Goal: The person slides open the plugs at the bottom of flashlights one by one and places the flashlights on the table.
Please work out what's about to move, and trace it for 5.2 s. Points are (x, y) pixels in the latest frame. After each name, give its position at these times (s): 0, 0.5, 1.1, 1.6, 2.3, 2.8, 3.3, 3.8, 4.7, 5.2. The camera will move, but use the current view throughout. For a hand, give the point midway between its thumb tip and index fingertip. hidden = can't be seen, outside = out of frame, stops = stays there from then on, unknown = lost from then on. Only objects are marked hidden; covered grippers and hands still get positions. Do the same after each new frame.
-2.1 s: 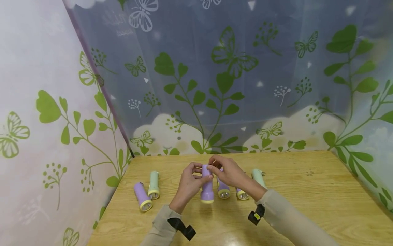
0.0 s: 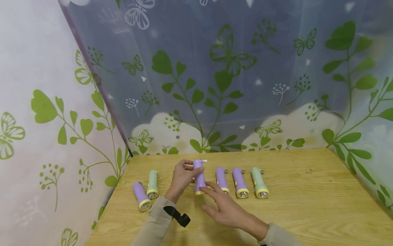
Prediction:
left hand: (199, 163) (198, 165) (200, 167) (201, 169) (202, 171) (203, 171) (204, 171) (204, 171) (204, 172) (200, 167)
right hand: (201, 193) (199, 193) (199, 194) (199, 195) (200, 194) (202, 195) (202, 197) (203, 196) (205, 191) (209, 174)

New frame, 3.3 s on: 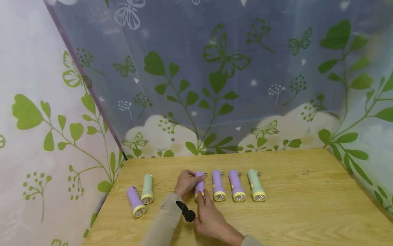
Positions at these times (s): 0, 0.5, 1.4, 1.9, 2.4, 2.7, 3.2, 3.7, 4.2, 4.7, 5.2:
left hand: (200, 174) (200, 173) (200, 174) (196, 170) (179, 165) (167, 165) (153, 172) (150, 179) (150, 178) (152, 178) (156, 175)
right hand: (198, 201) (198, 201) (201, 195) (204, 178) (209, 171) (212, 171) (223, 171) (231, 173) (234, 172) stops

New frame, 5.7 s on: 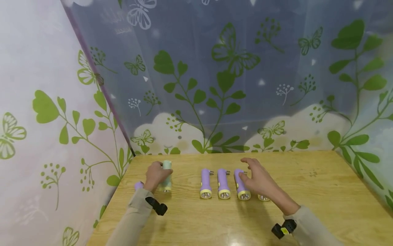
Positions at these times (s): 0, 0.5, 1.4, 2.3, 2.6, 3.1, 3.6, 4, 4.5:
mint green flashlight: (166, 176) (174, 174) (189, 179) (196, 182) (198, 182) (199, 184) stops
left hand: (170, 167) (176, 163) (192, 166) (199, 169) (200, 169) (202, 170) stops
right hand: (238, 165) (236, 160) (228, 157) (212, 158) (207, 160) (202, 162) stops

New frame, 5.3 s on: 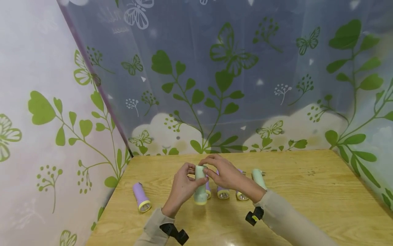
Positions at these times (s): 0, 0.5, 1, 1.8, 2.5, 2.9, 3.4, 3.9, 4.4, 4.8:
mint green flashlight: (200, 185) (201, 185) (201, 185) (200, 183) (195, 177) (193, 176) (193, 177) (190, 177) (188, 179) (187, 180)
left hand: (203, 170) (203, 170) (203, 170) (202, 168) (196, 162) (193, 161) (193, 162) (191, 164) (189, 165) (188, 166)
right hand: (201, 166) (201, 165) (201, 166) (204, 163) (207, 168) (202, 178) (198, 184) (195, 191) (190, 198) (189, 199)

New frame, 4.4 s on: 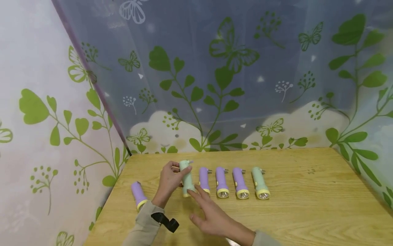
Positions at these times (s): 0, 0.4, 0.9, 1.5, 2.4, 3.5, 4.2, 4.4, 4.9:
left hand: (188, 165) (187, 165) (187, 166) (188, 167) (189, 170) stops

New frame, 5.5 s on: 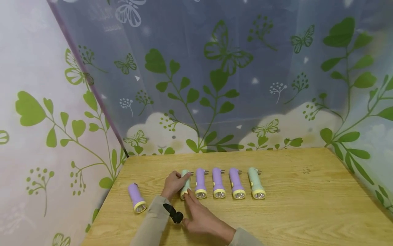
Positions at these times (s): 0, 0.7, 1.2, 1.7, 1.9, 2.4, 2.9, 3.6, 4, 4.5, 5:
purple flashlight: (136, 197) (136, 197) (136, 197) (136, 197) (136, 197) (136, 197) (136, 197) (137, 200) (137, 200) (140, 196) (155, 193)
left hand: (186, 173) (187, 173) (182, 171) (172, 166) (167, 166) (154, 170) (142, 177) (140, 185) (141, 186) (146, 176) (164, 169)
right hand: (185, 203) (187, 199) (192, 184) (197, 182) (199, 181) (207, 179) (213, 178) (223, 175) (225, 173) (224, 169) (222, 166)

